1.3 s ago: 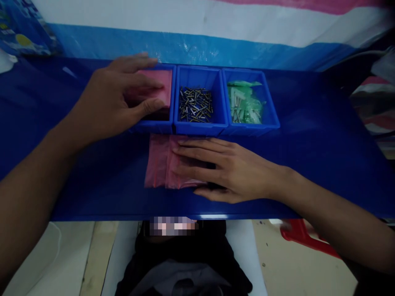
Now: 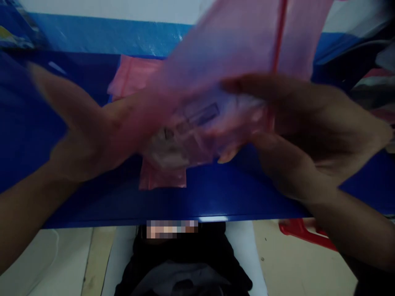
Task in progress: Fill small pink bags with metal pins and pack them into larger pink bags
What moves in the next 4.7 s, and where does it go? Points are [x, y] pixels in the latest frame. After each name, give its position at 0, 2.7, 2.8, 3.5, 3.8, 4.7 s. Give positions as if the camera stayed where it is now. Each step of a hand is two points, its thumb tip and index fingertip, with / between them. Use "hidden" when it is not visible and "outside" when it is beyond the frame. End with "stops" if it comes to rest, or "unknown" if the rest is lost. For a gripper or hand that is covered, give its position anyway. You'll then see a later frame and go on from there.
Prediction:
pink zip bag with printed label: hidden [188, 66] [188, 89] [147, 76] [147, 77] [144, 77]
pink zip bag with red seal: [163, 174] [163, 174] [163, 174] [164, 162] [169, 164] [169, 167]

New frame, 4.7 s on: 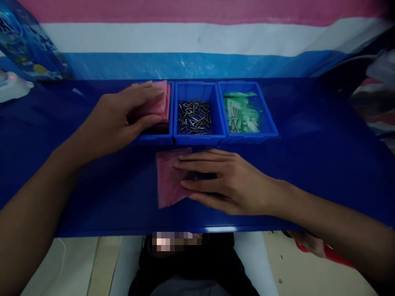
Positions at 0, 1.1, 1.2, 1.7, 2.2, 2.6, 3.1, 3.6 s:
pink zip bag with red seal: [175, 177] [182, 178] [182, 175] [190, 172] [217, 137] [198, 137] [197, 139] [201, 132]
left hand: [161, 127]/[163, 85] [165, 126]/[173, 117] [164, 126]/[168, 116] [168, 140]/[183, 132] [185, 199]/[218, 96] [192, 162]/[187, 90] [194, 150]/[180, 112] [181, 132]/[155, 121]
right hand: [191, 198]/[183, 188] [182, 200]/[173, 167] [191, 185]/[175, 169] [205, 174]/[184, 168] [218, 159]/[217, 174] [226, 146]/[250, 117] [202, 149]/[212, 91] [231, 136]/[266, 80]

